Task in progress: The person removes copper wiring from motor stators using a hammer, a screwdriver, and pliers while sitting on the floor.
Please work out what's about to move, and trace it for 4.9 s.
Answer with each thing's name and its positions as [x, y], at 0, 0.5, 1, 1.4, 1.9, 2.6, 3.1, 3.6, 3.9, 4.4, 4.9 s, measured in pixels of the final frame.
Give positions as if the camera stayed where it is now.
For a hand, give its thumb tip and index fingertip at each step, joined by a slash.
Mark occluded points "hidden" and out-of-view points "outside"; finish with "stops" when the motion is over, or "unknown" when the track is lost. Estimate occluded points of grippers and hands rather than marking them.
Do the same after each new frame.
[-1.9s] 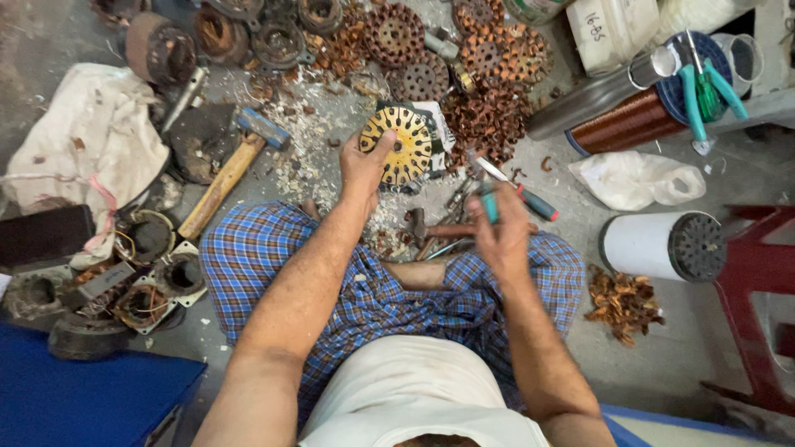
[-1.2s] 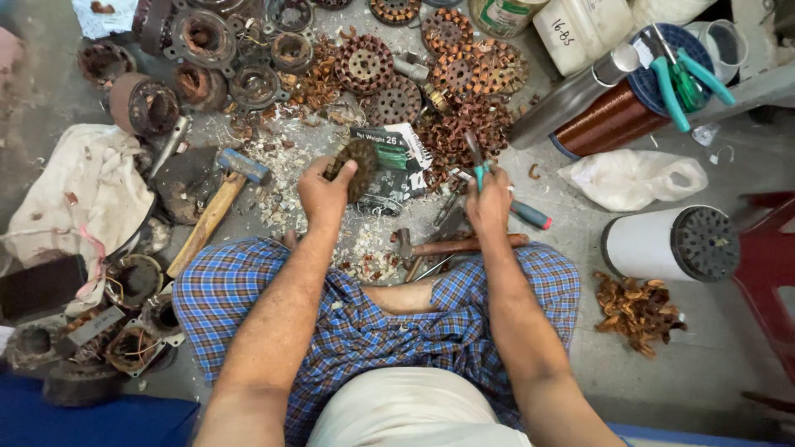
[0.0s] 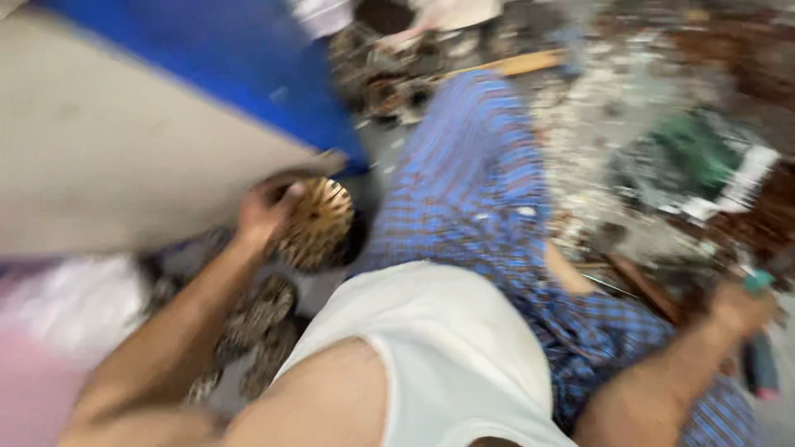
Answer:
gold slotted stator disc: [316, 222] [303, 217] [340, 240] [331, 262] [316, 245] [316, 245] [316, 245] [316, 245] hidden hidden hidden
teal-handled pliers: [755, 276] [753, 281] [751, 285] [759, 297] [761, 329] stops
left hand: [302, 184]/[302, 178] [271, 201]/[273, 187] [329, 278]/[346, 209] [344, 285]/[355, 241] [471, 314]/[483, 285] [531, 352]/[550, 327] [499, 192]/[482, 152] [488, 212]/[474, 192] [510, 203]/[499, 179] [525, 206]/[528, 166] [526, 208]/[521, 181]
right hand: [733, 268]/[739, 291] [706, 242]/[716, 262] [734, 270]/[750, 290] [730, 295]/[749, 313] [611, 297]/[628, 312] [675, 311]/[690, 352] [573, 325]/[612, 352] [569, 294]/[578, 323] [565, 295]/[572, 314] [558, 299]/[563, 304] [584, 292]/[592, 298]

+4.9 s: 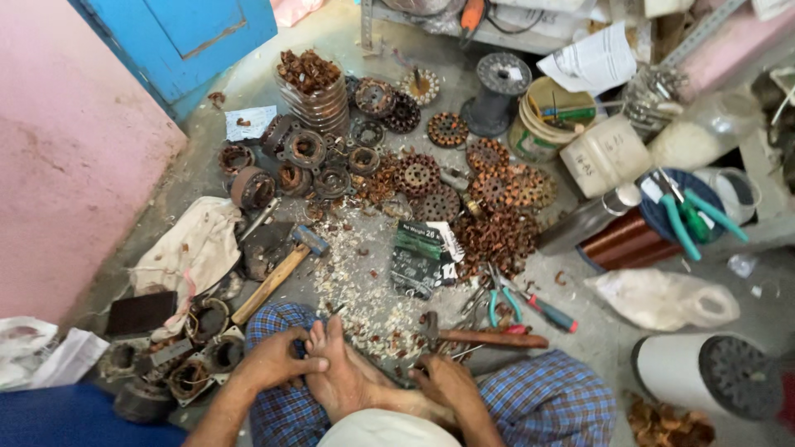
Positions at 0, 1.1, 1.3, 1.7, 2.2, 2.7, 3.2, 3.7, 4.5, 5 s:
green and black plastic bag: [425, 256] [425, 256] [425, 256] [405, 272] [401, 279] [413, 280] [413, 280] [408, 295] [418, 290] [418, 290]
rusty stator with copper windings: [436, 204] [436, 204] [436, 204] [436, 204] [436, 204] [436, 204] [426, 216] [403, 257] [402, 267] [402, 269]
left hand: [325, 365]/[311, 344] [314, 372]/[303, 349] [315, 347]/[302, 338] [367, 277]/[363, 263] [387, 297]/[385, 283] [393, 306]/[394, 289] [388, 314]/[409, 287] [393, 312]/[402, 295] [394, 278]/[394, 263] [394, 275]/[397, 256]
right hand: [409, 373]/[419, 369] [419, 341]/[424, 334] [427, 277]/[453, 247] [420, 274]/[426, 253] [433, 302]/[415, 287] [450, 230]/[465, 226] [435, 222]/[450, 222] [421, 261]/[428, 253] [417, 278]/[415, 258] [420, 272]/[416, 249]

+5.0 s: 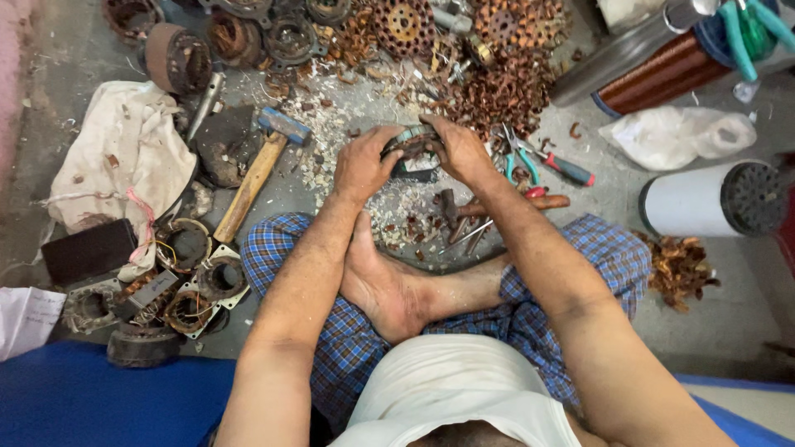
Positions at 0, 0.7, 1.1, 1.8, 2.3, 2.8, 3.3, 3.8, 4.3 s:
grey and red handled screwdriver: [568, 169] [568, 169] [568, 169] [568, 169] [568, 169] [538, 167] [574, 142] [522, 119] [499, 94]
thin red-handled screwdriver: [512, 206] [512, 206] [560, 206] [511, 220] stops
rusty metal pliers: [471, 226] [471, 226] [498, 197] [497, 197] [485, 205] stops
left hand: [404, 153]/[404, 127] [410, 149]/[399, 124] [407, 150]/[402, 126] [414, 152]/[408, 129] [415, 152]/[409, 131] [412, 152]/[410, 128] [414, 152]/[417, 130] [414, 153]/[426, 127] [410, 150]/[421, 124]
right hand: [431, 143]/[424, 112] [486, 194]/[506, 191] [461, 208]/[484, 203] [456, 207]/[472, 200] [514, 158]/[521, 154] [552, 166]/[558, 160] [567, 146]/[582, 102] [503, 126]/[512, 57] [491, 92]/[507, 51]

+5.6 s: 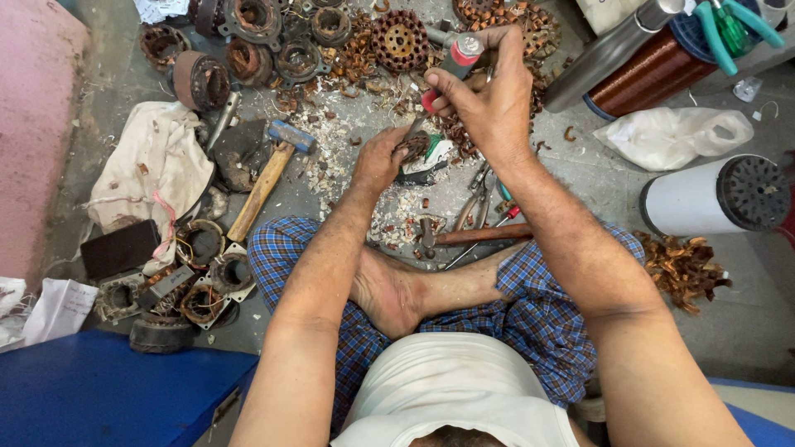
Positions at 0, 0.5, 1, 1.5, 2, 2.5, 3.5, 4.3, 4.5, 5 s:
rusty stator with copper windings: [412, 145] [413, 148] [410, 147] [411, 148] [409, 147] [411, 150] [407, 152] [398, 153] stops
grey and red handled screwdriver: [448, 75] [433, 82] [415, 87] [420, 87] [417, 86] [415, 90] [410, 108] [487, 188] [473, 174] [483, 154]
small hammer with brown handle: [473, 235] [473, 235] [463, 234] [515, 104] hidden hidden [483, 204] [474, 199] stops
left hand: [408, 154]/[414, 126] [419, 135]/[409, 128] [416, 137]/[410, 134] [415, 138]/[408, 134] [415, 136]/[408, 131] [414, 138]/[404, 134] [405, 158]/[397, 145] [389, 162]/[398, 124] [382, 159]/[395, 134] [391, 154]/[390, 133]
right hand: [440, 67]/[476, 45] [411, 93]/[447, 62] [478, 234]/[473, 230] [529, 150]/[530, 117] [588, 70]/[598, 29] [551, 115]/[550, 57] [442, 181]/[460, 124] [449, 194]/[464, 179] [438, 177]/[454, 163] [446, 158]/[469, 142]

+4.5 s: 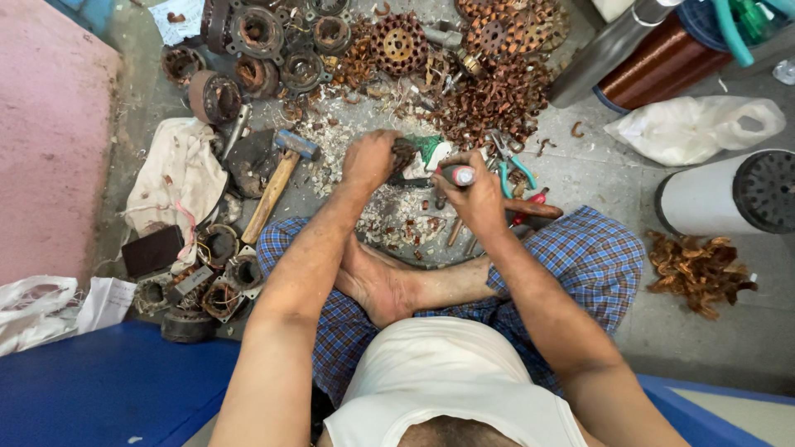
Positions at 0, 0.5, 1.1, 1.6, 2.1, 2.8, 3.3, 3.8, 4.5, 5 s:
grey and red handled screwdriver: [456, 176] [465, 156] [440, 116] [428, 110] [405, 89] [393, 87] [402, 98] [405, 105] [413, 94] [379, 92]
small hammer with brown handle: [515, 206] [515, 206] [515, 206] [515, 206] [515, 206] [476, 198] [488, 78] [492, 74] [499, 68] [478, 211]
left hand: [386, 160]/[398, 135] [394, 155]/[392, 134] [397, 157]/[395, 138] [398, 159]/[396, 138] [409, 136]/[401, 135] [408, 136]/[406, 134] [411, 140]/[404, 135] [413, 140]/[405, 129] [405, 140]/[399, 127] [406, 137]/[406, 129]
right hand: [435, 178]/[451, 164] [441, 159]/[465, 142] [412, 129]/[441, 98] [401, 129]/[430, 93] [383, 113]/[410, 69] [486, 208]/[486, 191] [528, 139]/[517, 101] [543, 113]/[520, 83] [542, 134]/[540, 89] [469, 213]/[473, 180]

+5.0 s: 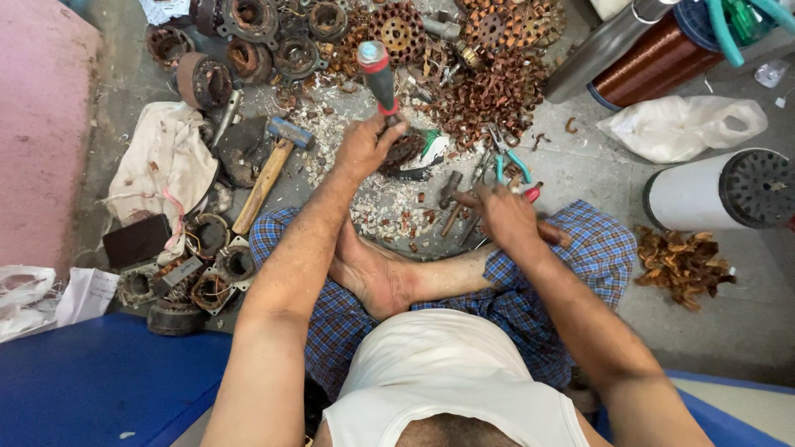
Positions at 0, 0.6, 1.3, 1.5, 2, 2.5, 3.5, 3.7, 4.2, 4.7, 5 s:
grey and red handled screwdriver: [379, 82] [469, 116] [468, 136] [478, 126] [467, 98] [458, 97] [396, 70] [394, 74] [407, 85] [411, 94] [412, 96]
small hammer with brown handle: [478, 204] [470, 204] [470, 204] [470, 204] [470, 204] [470, 204] [470, 204] [480, 206] [571, 59] [481, 85] [637, 79]
left hand: [406, 128]/[406, 120] [391, 158]/[391, 140] [398, 159]/[401, 115] [383, 152]/[386, 108] [399, 147]/[404, 123] [404, 153]/[408, 129] [412, 132]/[408, 128] [410, 132]/[408, 129] [411, 137]/[404, 127] [414, 136]/[402, 132] [414, 140]/[408, 136]
right hand: [468, 206]/[472, 173] [444, 129]/[458, 115] [446, 146]/[459, 134] [447, 134]/[457, 124] [433, 112]/[448, 92] [427, 112]/[442, 92] [450, 168]/[453, 141] [491, 215]/[492, 205] [518, 129]/[524, 73] [551, 118]/[539, 103] [523, 150]/[510, 92]

